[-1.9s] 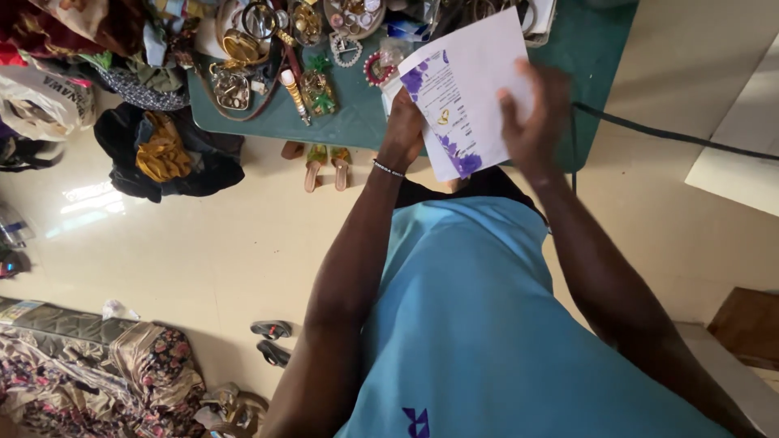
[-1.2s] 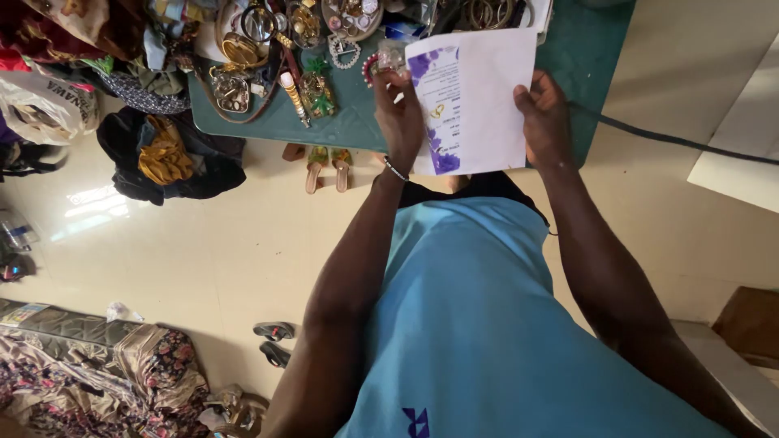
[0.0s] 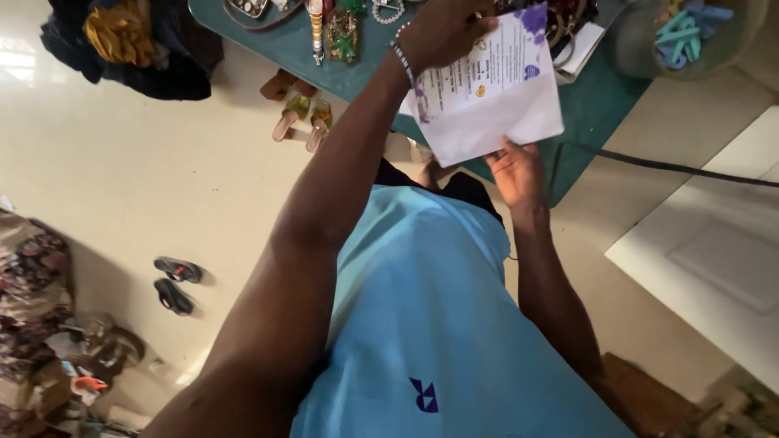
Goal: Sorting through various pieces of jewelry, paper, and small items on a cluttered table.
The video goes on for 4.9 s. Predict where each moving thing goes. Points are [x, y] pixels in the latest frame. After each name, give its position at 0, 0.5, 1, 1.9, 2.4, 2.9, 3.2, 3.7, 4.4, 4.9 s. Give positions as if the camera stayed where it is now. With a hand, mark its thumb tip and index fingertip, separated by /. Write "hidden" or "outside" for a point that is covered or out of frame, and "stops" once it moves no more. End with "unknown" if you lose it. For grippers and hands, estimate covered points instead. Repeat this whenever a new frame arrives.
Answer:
white envelope with purple floral invitation: [487, 88] [461, 103] [461, 103] [466, 106] [471, 102] [486, 100] [484, 91] [494, 81] [493, 97] [476, 103]
left hand: [494, 23]/[485, 21] [497, 36]/[495, 27] [502, 32]/[498, 22] [506, 32]/[502, 22] [504, 28]/[498, 24] [473, 46]/[472, 18] [454, 49]/[444, 32] [435, 43]/[424, 43] [461, 77]/[450, 75] [445, 58]/[443, 59]
right hand: [506, 139]/[512, 115] [460, 155]/[466, 130] [460, 155]/[464, 131] [453, 155]/[453, 138] [459, 151]/[460, 134] [477, 134]/[488, 112] [494, 122]/[497, 107] [518, 116]/[496, 108] [504, 115]/[490, 107] [472, 128]/[479, 107]

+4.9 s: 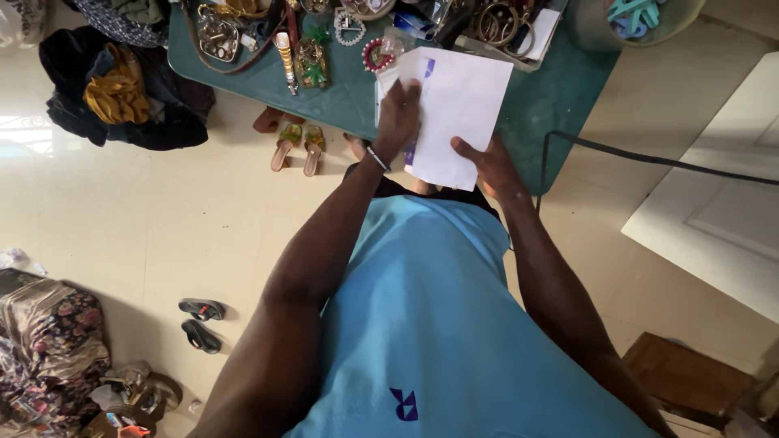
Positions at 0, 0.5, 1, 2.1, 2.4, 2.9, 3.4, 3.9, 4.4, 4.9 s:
white envelope with purple floral invitation: [455, 117] [466, 113] [478, 64] outside outside outside outside outside outside hidden
blue card with folded white papers: [411, 24] [411, 24] [411, 24] [411, 24] [411, 24] [411, 24] [411, 24] [411, 24] [411, 24] [458, 58]
left hand: [417, 81]/[416, 81] [442, 103]/[428, 63] [461, 59]/[448, 44] outside outside outside outside outside [444, 19]/[448, 25] [382, 29]/[393, 38]
right hand: [456, 141]/[459, 119] [472, 134]/[477, 114] [516, 115]/[510, 113] unknown

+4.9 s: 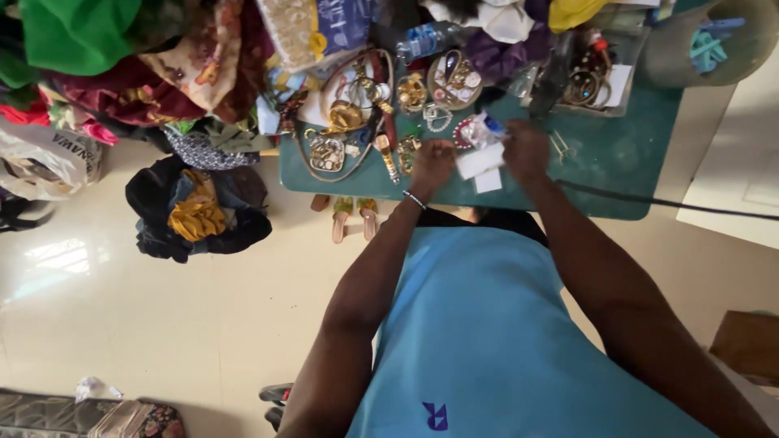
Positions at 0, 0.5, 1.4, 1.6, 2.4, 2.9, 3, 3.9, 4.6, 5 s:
blue card with folded white papers: [489, 128] [486, 147] [475, 145] [494, 144] [491, 148] [494, 149] [494, 149] [497, 139] [512, 145] [509, 134]
left hand: [437, 139]/[449, 143] [469, 142]/[467, 132] [480, 148]/[487, 142] [490, 148]/[492, 142] [528, 134]/[522, 127] [526, 135]/[525, 132] [527, 133]/[525, 129] [547, 142]/[543, 122] [536, 154]/[534, 143] [514, 146]/[508, 130]
right hand: [502, 138]/[505, 124] [503, 148]/[502, 143] [514, 147]/[522, 142] [554, 132]/[547, 138] [539, 155]/[552, 149] [571, 148]/[575, 139] [568, 150]/[568, 142] [551, 147]/[554, 150] [585, 138]/[581, 141] [591, 136]/[595, 142]

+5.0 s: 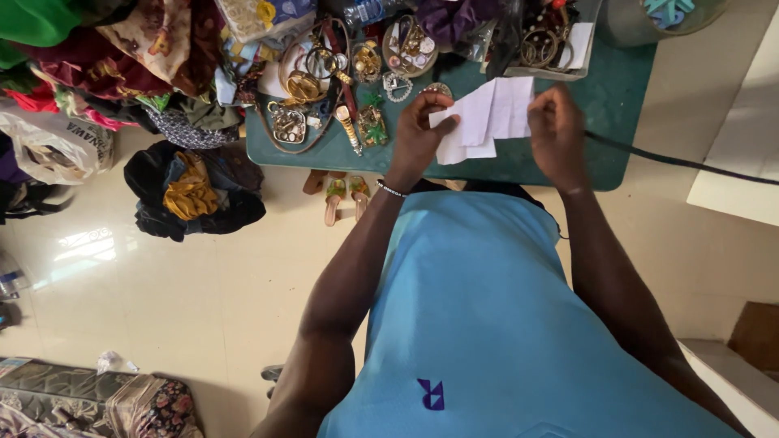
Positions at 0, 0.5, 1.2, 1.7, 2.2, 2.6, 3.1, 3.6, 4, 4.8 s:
blue card with folded white papers: [483, 116] [489, 109] [465, 129] [468, 147] [466, 138] [469, 141] [483, 134] [469, 144] [463, 139] [519, 123]
left hand: [458, 120]/[451, 104] [446, 120]/[442, 102] [446, 118]/[454, 101] [450, 129]/[459, 111] [455, 118]/[449, 99] [471, 126]/[470, 124] [484, 143]/[476, 120] [445, 117]/[463, 127] [459, 124]/[441, 114] [495, 142]/[478, 129]
right hand: [531, 107]/[535, 113] [544, 99]/[549, 104] [508, 115]/[493, 104] [469, 149]/[476, 113] [480, 127]/[485, 124] [481, 127]/[480, 124] [489, 123]/[501, 121] [502, 148]/[482, 129] [484, 134]/[487, 102] [525, 121]/[529, 106]

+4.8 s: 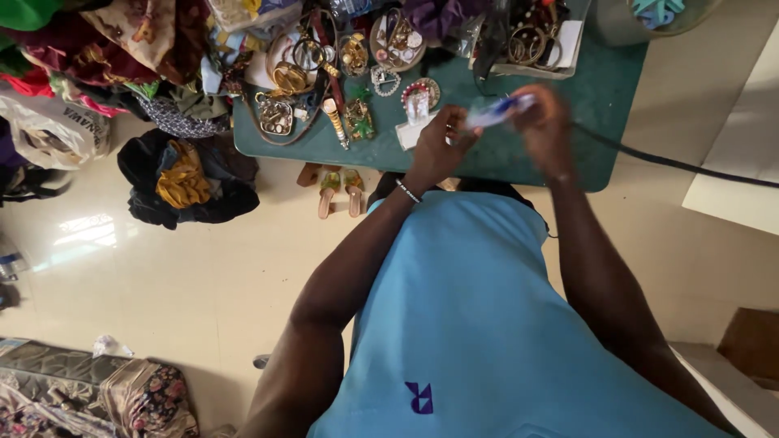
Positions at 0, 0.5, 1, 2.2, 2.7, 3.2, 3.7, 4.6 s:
blue card with folded white papers: [500, 111] [566, 47] [554, 37] [442, 42] stops
gold link-band wristwatch: hidden hidden hidden [307, 58] [291, 84] [287, 96] [278, 97] [272, 96]
left hand: [480, 132]/[464, 118] [481, 143]/[469, 138] [476, 146]/[462, 142] [302, 119]/[300, 120] [287, 121]/[289, 119] [287, 100]/[297, 101] [258, 101]/[265, 99] [247, 101]/[257, 100]
right hand: [511, 111]/[515, 96] [569, 43]/[576, 33] [546, 30]/outside [322, 82]/[327, 62] [308, 75]/[317, 74] [317, 95]/[315, 95] [319, 92]/[324, 92] [324, 94]/[328, 94]

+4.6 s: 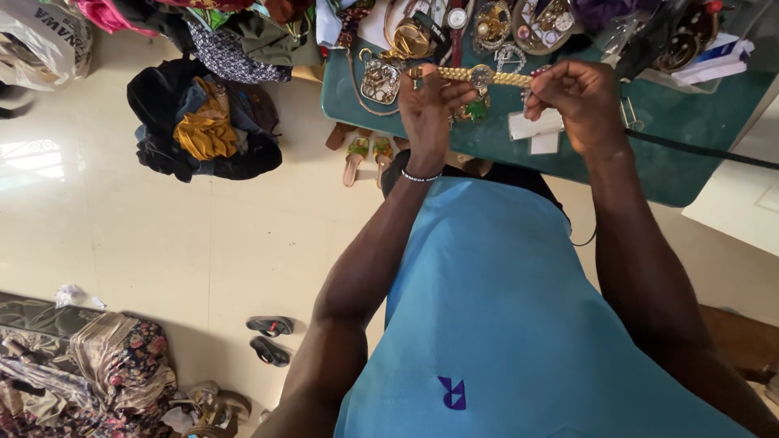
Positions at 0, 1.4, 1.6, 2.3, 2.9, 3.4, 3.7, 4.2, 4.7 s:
gold link-band wristwatch: [482, 75] [451, 118] [442, 122] [444, 125] [448, 122] [451, 126] stops
white rectangular packet: [534, 123] [534, 123] [534, 123] [534, 123] [534, 123] [534, 123] [534, 123] [535, 128] [551, 130]
left hand: [430, 72]/[435, 71] [441, 110]/[439, 99] [431, 112]/[426, 101] [421, 119]/[420, 109] [419, 114]/[402, 108] [414, 119]/[407, 115] [443, 116]/[440, 113] [521, 115]/[516, 109] [547, 134]/[557, 99]
right hand: [537, 84]/[539, 85] [452, 135]/[455, 115] [447, 135]/[446, 116] [455, 134]/[455, 134] [470, 128]/[473, 138] [486, 136]/[494, 138] [518, 120]/[524, 128] [556, 105]/[569, 86] [551, 134]/[559, 124]

